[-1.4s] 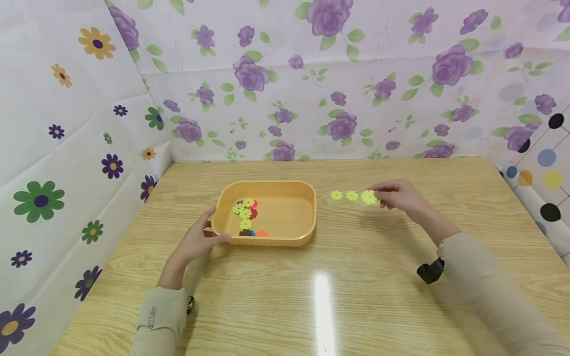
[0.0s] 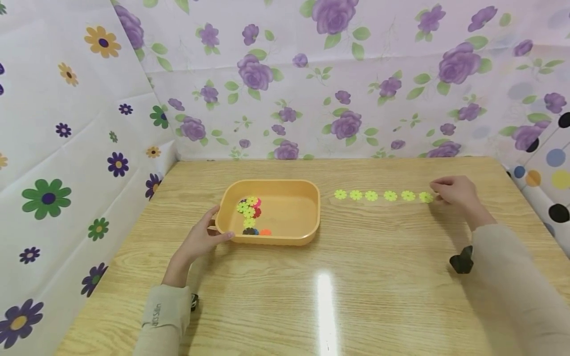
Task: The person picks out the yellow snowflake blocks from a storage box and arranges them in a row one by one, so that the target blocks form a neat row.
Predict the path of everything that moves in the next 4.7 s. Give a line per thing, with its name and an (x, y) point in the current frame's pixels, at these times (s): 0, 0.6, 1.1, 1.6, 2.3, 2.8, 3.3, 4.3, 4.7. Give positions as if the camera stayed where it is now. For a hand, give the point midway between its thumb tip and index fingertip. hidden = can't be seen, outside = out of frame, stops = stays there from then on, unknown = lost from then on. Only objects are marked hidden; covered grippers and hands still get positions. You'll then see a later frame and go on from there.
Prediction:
right hand: (421, 183) (356, 186) (304, 193) (265, 199) (248, 209) (249, 214) (247, 215) (257, 206) (257, 203)

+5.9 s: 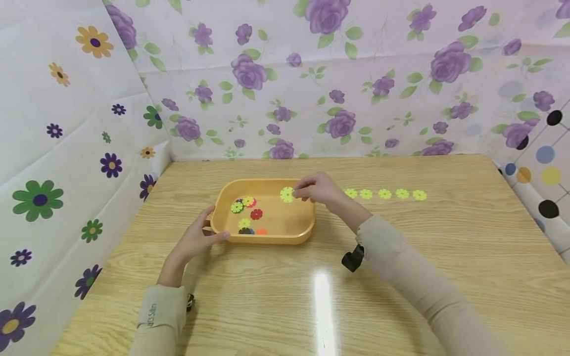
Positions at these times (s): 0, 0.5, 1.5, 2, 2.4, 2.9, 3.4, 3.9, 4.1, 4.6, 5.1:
yellow snowflake block: (288, 195) (314, 185) (413, 165) (439, 181) (437, 195) stops
right hand: (289, 192) (315, 185) (411, 164) (434, 181) (434, 193) (412, 171) (364, 175) (318, 184) (300, 186) (263, 201) (247, 216)

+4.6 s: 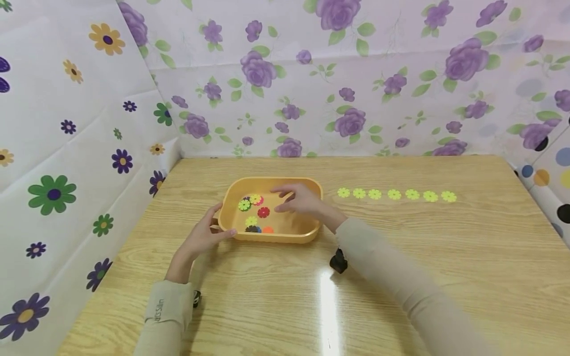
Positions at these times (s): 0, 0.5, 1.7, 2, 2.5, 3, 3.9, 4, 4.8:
yellow snowflake block: (252, 222) (252, 222) (252, 222) (250, 223) (250, 220) (254, 217) (254, 216) (255, 215) (271, 205)
right hand: (270, 199) (255, 214) (252, 220) (250, 220) (249, 217) (255, 217) (254, 210) (255, 209) (269, 199)

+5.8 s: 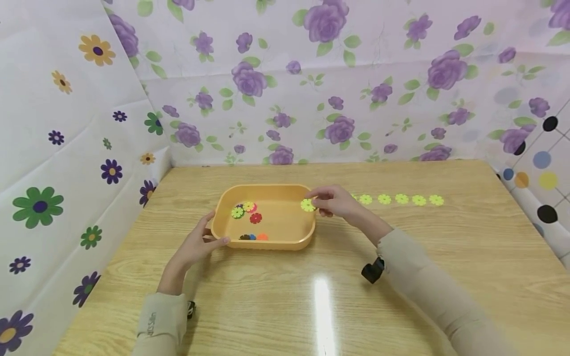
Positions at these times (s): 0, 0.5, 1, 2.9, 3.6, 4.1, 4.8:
yellow snowflake block: (308, 205) (338, 206) (365, 206) (456, 201) stops
right hand: (305, 199) (334, 200) (361, 201) (456, 196) (406, 189) (361, 189) (309, 191)

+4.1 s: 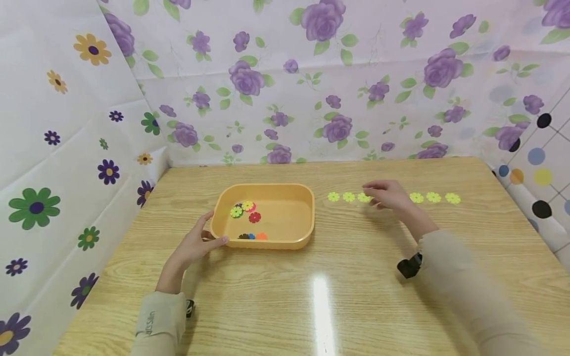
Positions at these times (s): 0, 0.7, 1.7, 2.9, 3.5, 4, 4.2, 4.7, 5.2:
yellow snowflake block: (236, 212) (236, 212) (236, 212) (236, 212) (235, 211) (237, 212) (237, 212) (235, 211) (234, 200)
right hand: (359, 187) (307, 190) (251, 186) (229, 206) (232, 211) (233, 212) (234, 213) (233, 213) (232, 201)

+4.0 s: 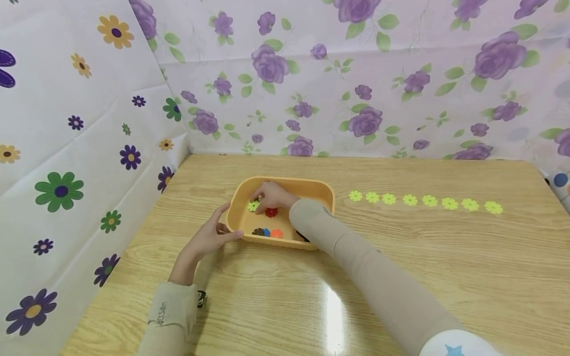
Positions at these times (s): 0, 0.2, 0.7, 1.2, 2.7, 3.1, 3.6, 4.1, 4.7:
yellow snowflake block: (254, 206) (254, 206) (251, 205) (251, 194) (311, 172) (342, 178) (383, 185) (422, 191) (483, 197)
right hand: (250, 206) (251, 206) (250, 206) (249, 195) (307, 174) (336, 180) (376, 187) (413, 193) (472, 198)

